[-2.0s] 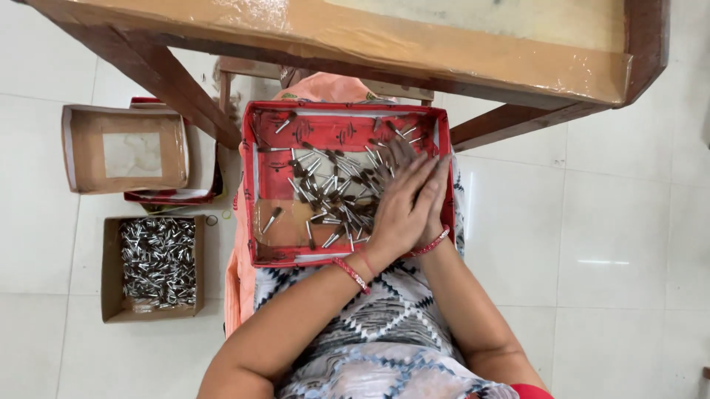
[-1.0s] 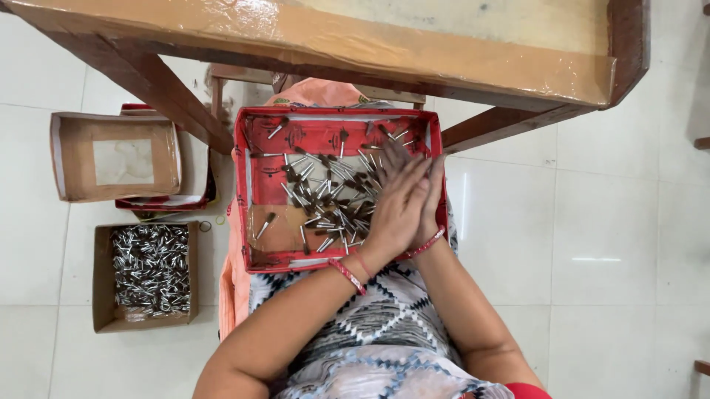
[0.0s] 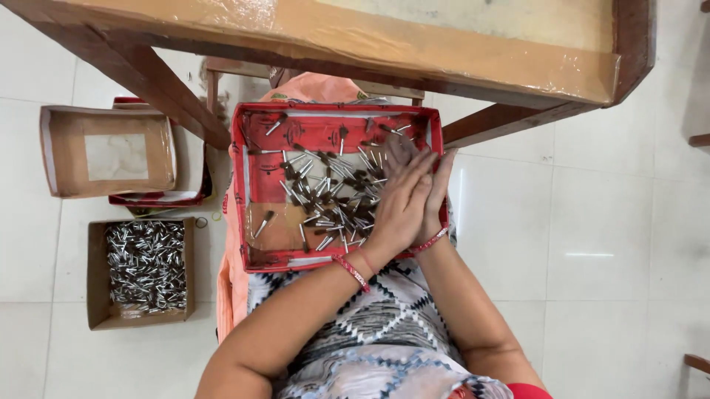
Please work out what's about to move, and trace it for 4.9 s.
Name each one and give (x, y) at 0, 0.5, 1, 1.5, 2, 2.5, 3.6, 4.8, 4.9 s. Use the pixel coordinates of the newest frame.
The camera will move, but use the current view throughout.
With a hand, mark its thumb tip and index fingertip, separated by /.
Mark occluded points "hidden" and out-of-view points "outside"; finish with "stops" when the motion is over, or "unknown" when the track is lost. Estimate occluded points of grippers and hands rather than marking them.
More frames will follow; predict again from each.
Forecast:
left hand: (418, 164)/(423, 142) (407, 163)/(411, 141) (404, 158)/(406, 136) (399, 159)/(400, 136) (408, 165)/(408, 140) (358, 158)/(362, 133) outside outside outside
right hand: (440, 157)/(400, 144) (434, 155)/(393, 141) (429, 151)/(388, 138) (424, 153)/(383, 139) (431, 156)/(394, 139) (396, 163)/(368, 151) outside outside outside

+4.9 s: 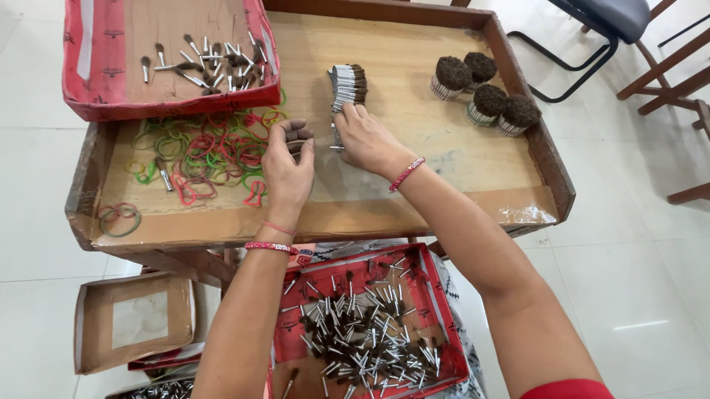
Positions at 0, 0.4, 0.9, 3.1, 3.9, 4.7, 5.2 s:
bunch of small brush heads with metal ferrules: (341, 130) (362, 128) (389, 245) hidden (343, 303) hidden hidden
left hand: (310, 140)/(300, 124) (304, 145)/(299, 130) (389, 266)/(396, 201) (364, 276)/(361, 255) (355, 275)/(352, 254) (352, 278)/(350, 257) (360, 275)/(359, 255)
right hand: (347, 151)/(339, 122) (354, 152)/(359, 130) (369, 233)/(358, 219) (359, 271)/(336, 267) (351, 273)/(329, 264) (354, 276)/(331, 270) (367, 272)/(346, 264)

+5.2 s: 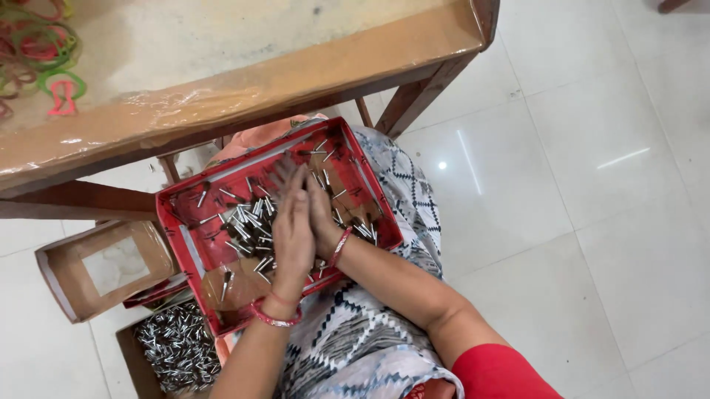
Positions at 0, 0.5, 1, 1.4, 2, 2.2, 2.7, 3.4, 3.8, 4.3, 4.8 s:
bunch of small brush heads with metal ferrules: hidden hidden hidden (307, 212) (309, 202) (309, 198) (311, 189) (296, 196) (294, 199) (304, 188) (302, 192)
left hand: (279, 178)/(277, 155) (288, 175)/(279, 147) (292, 175)/(287, 147) (288, 167)/(279, 145) (308, 172)/(299, 145) (300, 163)/(288, 139) (299, 162)/(297, 139) (250, 187)/(252, 160) (253, 191)/(255, 163) (302, 217)/(291, 210) (298, 216)/(291, 216)
right hand: (298, 172)/(278, 166) (302, 168)/(278, 161) (303, 166)/(281, 161) (305, 167)/(281, 167) (314, 161)/(290, 153) (317, 159)/(293, 150) (321, 166)/(294, 162) (317, 166)/(288, 166) (308, 169)/(285, 165) (323, 162)/(294, 161) (315, 163)/(295, 168)

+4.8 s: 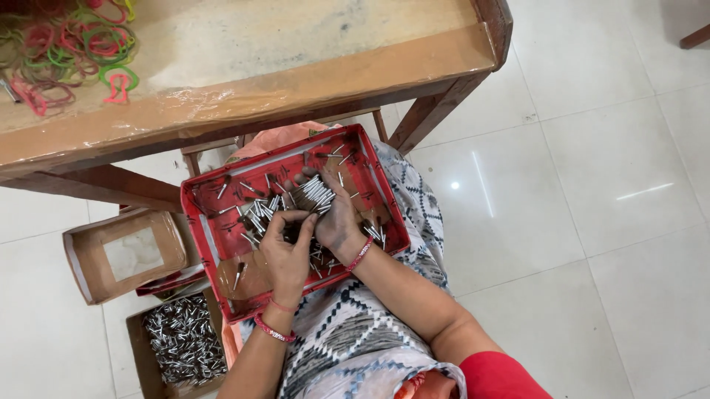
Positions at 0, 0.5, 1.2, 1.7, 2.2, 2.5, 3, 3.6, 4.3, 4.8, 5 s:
bunch of small brush heads with metal ferrules: (314, 195) (316, 196) (313, 200) (308, 197) (309, 200) (300, 207) (300, 206) hidden hidden hidden hidden
left hand: (310, 217)/(302, 216) (307, 218)/(298, 216) (289, 209)/(275, 202) (307, 229)/(292, 222) (305, 221)/(292, 218) (263, 190)/(260, 168) (249, 182)/(261, 159) (319, 177)/(318, 154) (338, 174)/(329, 149) (347, 176)/(336, 151) (338, 172)/(328, 152)
right hand: (328, 169)/(309, 172) (331, 169)/(308, 172) (329, 174)/(309, 177) (328, 171)/(300, 173) (324, 173)/(302, 175) (314, 179)/(293, 177) (340, 172)/(292, 176) (327, 168)/(299, 161) (351, 171)/(328, 160) stops

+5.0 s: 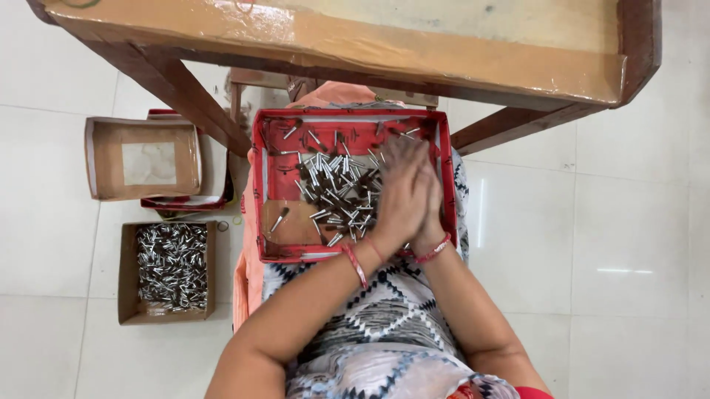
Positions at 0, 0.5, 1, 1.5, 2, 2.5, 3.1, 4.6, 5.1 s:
left hand: (410, 151)/(403, 128) (394, 139)/(390, 117) (401, 144)/(399, 118) (390, 150)/(391, 122) (392, 153)/(394, 126) (398, 155)/(401, 133) (397, 145)/(399, 119) (394, 152)/(400, 124) (393, 148)/(398, 130)
right hand: (422, 159)/(400, 140) (409, 162)/(389, 145) (403, 148)/(383, 132) (394, 144)/(373, 129) (396, 149)/(376, 135) (404, 146)/(379, 132) (398, 144)/(377, 127) (418, 146)/(382, 138) (421, 147)/(387, 138)

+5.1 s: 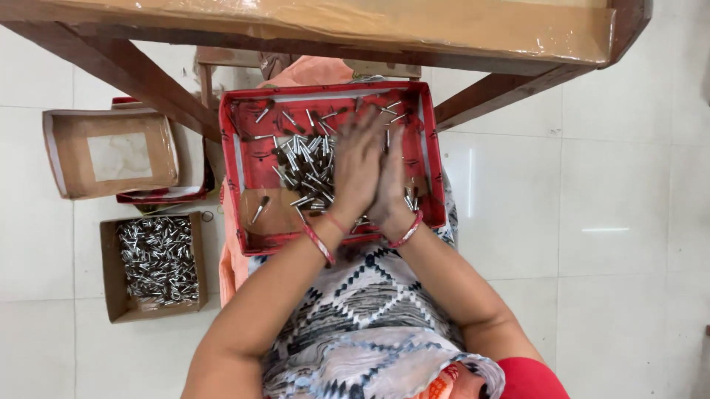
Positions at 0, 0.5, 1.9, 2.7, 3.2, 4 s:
left hand: (375, 136)/(379, 116) (379, 142)/(381, 120) (396, 147)/(399, 123) (388, 139)/(391, 116) (323, 203)/(330, 184) (339, 270)/(342, 260)
right hand: (404, 133)/(370, 126) (409, 134)/(368, 126) (417, 134)/(374, 120) (406, 131)/(368, 119) (401, 191)/(392, 168) (378, 236)/(374, 204)

